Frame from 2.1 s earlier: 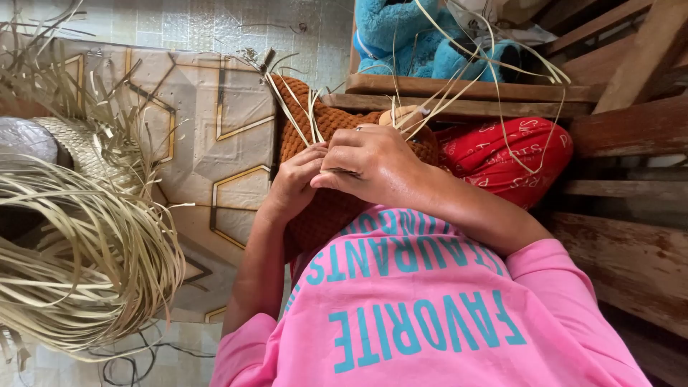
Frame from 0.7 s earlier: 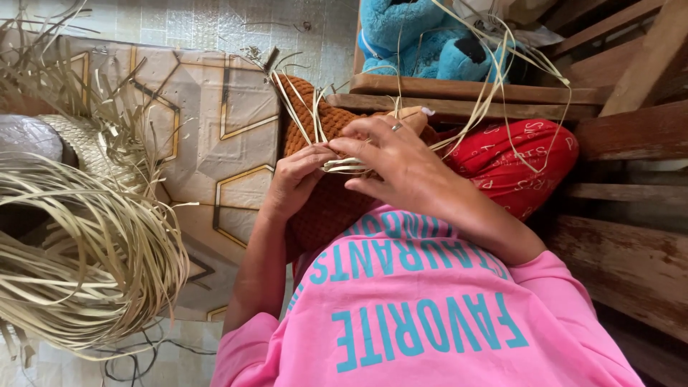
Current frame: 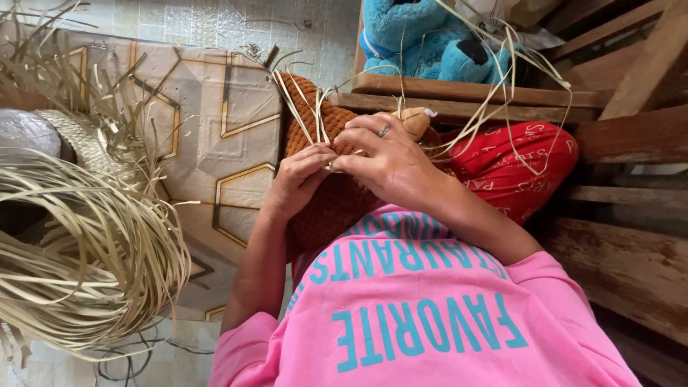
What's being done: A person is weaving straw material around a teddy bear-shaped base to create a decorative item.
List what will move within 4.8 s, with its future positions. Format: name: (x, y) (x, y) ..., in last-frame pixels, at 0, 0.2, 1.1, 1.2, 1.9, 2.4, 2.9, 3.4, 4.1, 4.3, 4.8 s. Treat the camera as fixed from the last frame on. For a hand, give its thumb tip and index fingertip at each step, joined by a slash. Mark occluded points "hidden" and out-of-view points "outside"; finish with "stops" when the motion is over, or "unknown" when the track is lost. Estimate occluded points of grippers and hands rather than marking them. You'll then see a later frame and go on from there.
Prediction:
right hand: (340, 165)/(336, 165) (340, 169)/(332, 167) (344, 172)/(341, 168) (349, 167)/(343, 165) (352, 159)/(348, 162) (356, 159)/(351, 163) (347, 163)/(346, 157) (345, 174)/(349, 172) (334, 155)/(339, 153) (327, 159)/(331, 157) (314, 223)/(311, 216)

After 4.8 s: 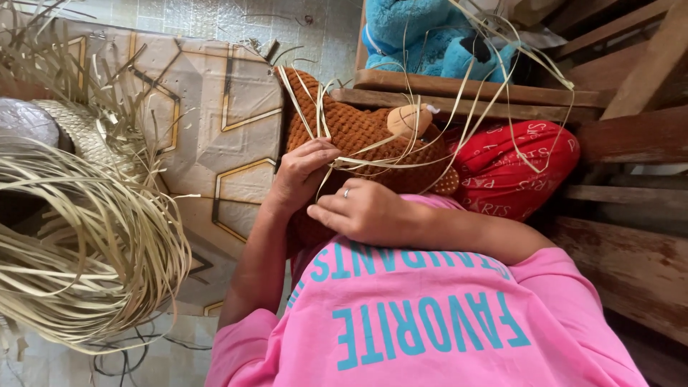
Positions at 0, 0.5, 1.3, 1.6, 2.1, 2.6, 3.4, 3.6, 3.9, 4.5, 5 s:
small bunch of interwoven straw strips: (342, 162) (340, 162) (344, 160) (343, 159) (342, 160) (344, 157) (341, 136) (346, 126) (349, 136) (356, 146) (352, 153)
left hand: (332, 157)/(342, 154) (331, 157)/(341, 155) (333, 158)/(341, 154) (331, 158)/(340, 154) (333, 158)/(341, 154) (333, 159)/(340, 152) (320, 145)/(312, 119) (338, 148)/(342, 146) (355, 140)/(365, 136) (342, 149)/(357, 140) (338, 149)/(350, 147)
right hand: (317, 218)/(314, 211) (319, 222)/(315, 215) (384, 142)/(374, 138) (383, 135)/(375, 133) (341, 172)/(339, 140) (356, 153)/(365, 163) (360, 147)/(358, 145) (359, 138)/(361, 136) (355, 156)/(363, 157) (370, 141)/(362, 131) (372, 145)/(361, 148)

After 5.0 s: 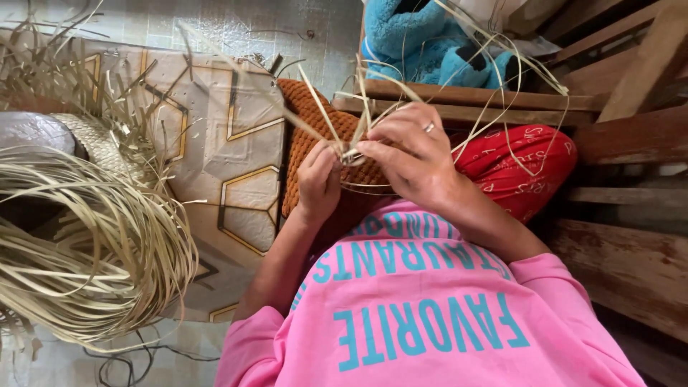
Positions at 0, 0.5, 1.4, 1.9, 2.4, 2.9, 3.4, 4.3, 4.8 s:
small bunch of interwoven straw strips: (349, 156) (346, 164) (346, 167) (347, 168) (348, 156) (409, 148) (406, 152) (361, 163) (369, 169)
left hand: (337, 153)/(349, 151) (339, 159)/(353, 155) (343, 166)/(354, 163) (339, 163)/(355, 162) (339, 159)/(354, 155) (390, 154)/(388, 148) unknown
right hand: (368, 147)/(357, 151) (357, 164)/(354, 167) (359, 165)/(359, 166) (359, 166)/(359, 167) (371, 150)/(369, 152) (393, 168)/(388, 107) (409, 164)/(416, 169) (634, 210)/(630, 197) (384, 188)/(381, 171)

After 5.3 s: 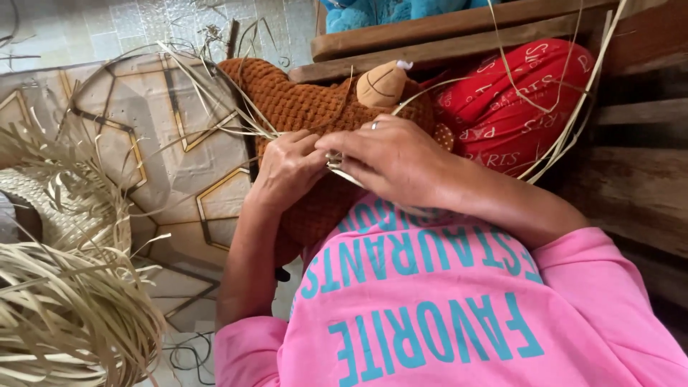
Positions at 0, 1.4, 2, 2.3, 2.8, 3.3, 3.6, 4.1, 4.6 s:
small bunch of interwoven straw strips: (333, 159) (339, 145) (348, 160) (378, 137) (339, 132) (348, 122) stops
left hand: (336, 161)/(322, 161) (250, 109)/(247, 104) (336, 163)/(354, 152) (360, 148)/(370, 127) (326, 143)/(330, 138) (341, 128)/(344, 122) (343, 127)/(341, 118) (344, 127)/(342, 110) (348, 128)/(344, 122)
right hand: (341, 163)/(314, 140) (363, 149)/(362, 149) (485, 196)/(480, 180) (552, 114)/(557, 94) (501, 102)/(510, 100) (387, 67)/(370, 76) (355, 116)/(355, 119) (352, 123)/(353, 122) (356, 121)/(354, 122)

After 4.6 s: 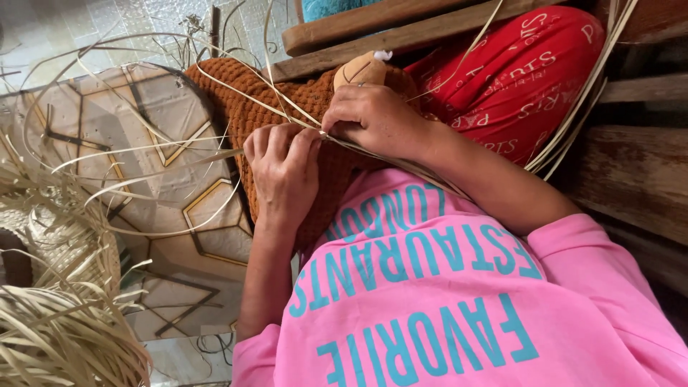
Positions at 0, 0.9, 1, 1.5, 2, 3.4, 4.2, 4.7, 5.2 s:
small bunch of interwoven straw strips: (323, 133) (333, 132) (335, 131) (336, 133) (317, 131) (330, 133) (336, 134) (338, 132) (333, 135)
right hand: (331, 128)/(328, 130) (341, 140)/(349, 130) (350, 150)/(358, 136) (351, 162)/(361, 154) (321, 130)/(327, 131) (365, 152)/(350, 148) (354, 163)/(346, 160) (346, 202)/(341, 181) (402, 141)/(407, 101)

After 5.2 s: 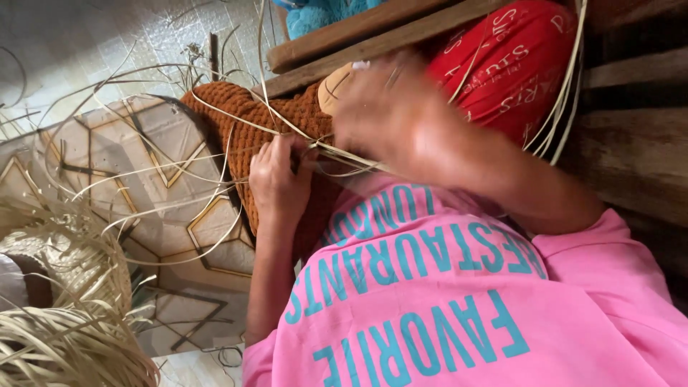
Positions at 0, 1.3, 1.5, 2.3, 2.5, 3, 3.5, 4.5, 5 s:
right hand: (369, 145)/(370, 108) (303, 138)/(307, 141) (309, 134)/(304, 140) (310, 136)/(310, 139) (308, 134)/(309, 137) (306, 131)/(298, 133) (303, 129)/(304, 132) (307, 138)/(302, 135) (303, 141)/(299, 133)

